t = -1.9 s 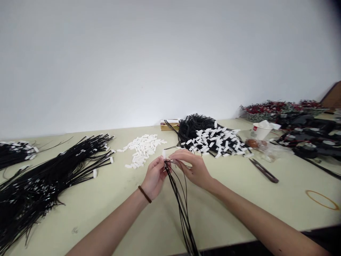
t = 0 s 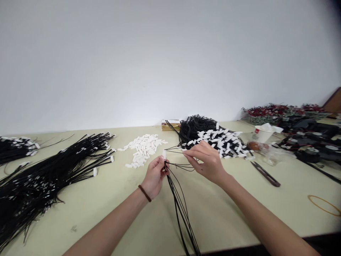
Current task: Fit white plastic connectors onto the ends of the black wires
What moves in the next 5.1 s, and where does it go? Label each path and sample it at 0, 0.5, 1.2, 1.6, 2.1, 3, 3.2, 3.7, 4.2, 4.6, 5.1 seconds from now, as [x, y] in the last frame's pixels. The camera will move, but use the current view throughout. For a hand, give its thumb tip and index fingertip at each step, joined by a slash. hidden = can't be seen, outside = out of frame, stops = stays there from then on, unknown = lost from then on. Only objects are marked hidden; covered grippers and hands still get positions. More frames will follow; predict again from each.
white plastic connector: [164, 154] [168, 156] [170, 155] [171, 157] [173, 158] [174, 160] [170, 158] stops
left hand: [167, 156]/[167, 161] [170, 158]/[170, 165] [171, 158]/[171, 166] [173, 159]/[172, 168] [173, 159]/[172, 169] [173, 161]/[173, 169] [171, 160]/[171, 166] stops
right hand: [187, 155]/[184, 156] [182, 158]/[180, 160] [183, 158]/[182, 161] [182, 159]/[182, 163] [183, 161]/[182, 164] [181, 159]/[180, 160] [178, 167]/[173, 165] [175, 172]/[169, 172] [175, 171]/[169, 172] [176, 170]/[169, 172] [177, 165]/[171, 167]

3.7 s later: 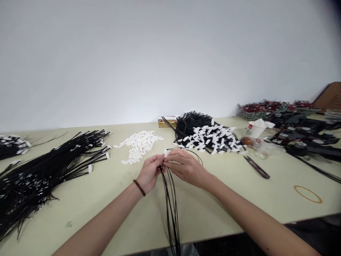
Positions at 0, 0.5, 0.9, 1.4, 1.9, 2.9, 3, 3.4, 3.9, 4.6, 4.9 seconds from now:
white plastic connector: [166, 153] [166, 153] [165, 152] [165, 151] [161, 150] [158, 149] [158, 149] [162, 150] [170, 157] [160, 151] [161, 151]
left hand: [166, 155]/[166, 161] [166, 155]/[166, 161] [165, 155]/[165, 161] [166, 154]/[166, 161] [163, 153]/[164, 158] [160, 151]/[160, 157] [160, 151]/[160, 157] [164, 153]/[163, 159] [171, 159]/[170, 165] [161, 152]/[162, 158] [163, 154]/[164, 159]
right hand: [170, 167]/[164, 167] [170, 166]/[164, 167] [171, 165]/[164, 167] [171, 160]/[165, 162] [202, 132]/[198, 130] [181, 151]/[186, 159] [180, 151]/[187, 159] [182, 149]/[182, 152] [178, 157]/[179, 162] [174, 166]/[167, 168] [170, 166]/[165, 169]

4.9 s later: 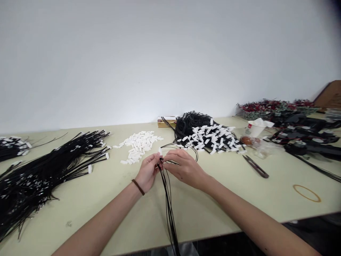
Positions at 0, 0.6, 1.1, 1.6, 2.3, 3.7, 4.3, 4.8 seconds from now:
white plastic connector: [160, 151] [158, 151] [157, 151] [157, 150] [163, 152] [168, 157] stops
left hand: [162, 154]/[163, 159] [160, 152]/[161, 157] [159, 153]/[160, 157] [160, 152]/[160, 157] [165, 154]/[165, 160] [170, 158]/[168, 166] stops
right hand: [169, 166]/[164, 169] [208, 126]/[206, 132] [183, 146]/[182, 148] [183, 147]/[181, 150] [180, 152]/[180, 155] [179, 155]/[179, 160] [178, 158]/[171, 157] [180, 158]/[175, 163]

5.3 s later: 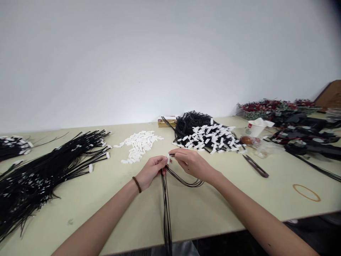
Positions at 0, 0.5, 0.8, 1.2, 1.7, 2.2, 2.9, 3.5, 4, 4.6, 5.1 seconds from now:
white plastic connector: [168, 159] [166, 160] [166, 159] [168, 161] [168, 161] [169, 163] [162, 154] [159, 153] [160, 153] stops
left hand: [169, 158]/[169, 166] [169, 157]/[167, 166] [169, 158]/[166, 166] [171, 159]/[168, 166] [171, 160]/[168, 168] [172, 161]/[169, 170] [165, 155]/[164, 159] stops
right hand: [178, 158]/[173, 163] [178, 158]/[174, 165] [177, 158]/[171, 161] [180, 160]/[174, 164] [181, 160]/[178, 167] [182, 159]/[176, 167] [169, 169]/[163, 172] [199, 131]/[198, 136] [184, 144]/[183, 147] [180, 151]/[184, 159] [178, 154]/[182, 161]

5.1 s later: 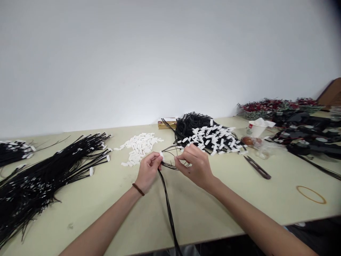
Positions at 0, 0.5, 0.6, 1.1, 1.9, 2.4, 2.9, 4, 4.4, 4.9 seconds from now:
white plastic connector: [161, 155] [164, 157] [164, 157] [165, 158] [169, 163] [169, 164] [159, 155] [162, 155] [158, 154] [159, 154]
left hand: [163, 156]/[162, 161] [166, 158]/[164, 164] [166, 158]/[165, 164] [167, 159]/[165, 166] [171, 164]/[167, 171] [171, 164]/[168, 171] [162, 157]/[160, 159] [164, 157]/[162, 161] [160, 153]/[160, 157] [162, 154]/[161, 160]
right hand: [178, 157]/[182, 164] [177, 155]/[177, 159] [177, 155]/[177, 160] [176, 156]/[176, 159] [175, 160]/[176, 165] [174, 160]/[175, 163] [166, 172]/[161, 172] [165, 170]/[161, 172] [179, 151]/[174, 152] [195, 140]/[191, 140]

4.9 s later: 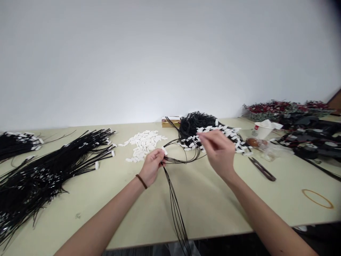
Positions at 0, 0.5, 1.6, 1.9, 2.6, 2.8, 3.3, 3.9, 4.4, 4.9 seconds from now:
white plastic connector: [164, 151] [166, 152] [166, 152] [166, 152] [167, 152] [167, 153] [170, 155] [172, 155] [174, 154] [166, 152]
left hand: [167, 151]/[166, 156] [168, 152]/[167, 158] [168, 152]/[167, 157] [167, 152]/[167, 158] [167, 152]/[168, 158] [168, 153]/[168, 159] [172, 155]/[171, 162] [173, 155]/[173, 163] [173, 156]/[177, 163] [169, 153]/[171, 158]
right hand: [202, 138]/[197, 137] [189, 151]/[186, 153] [189, 152]/[187, 154] [189, 152]/[187, 154] [190, 151]/[186, 153] [190, 151]/[186, 153] [183, 156]/[179, 160] [182, 158]/[179, 162] [181, 157]/[180, 162] [175, 166]/[170, 166]

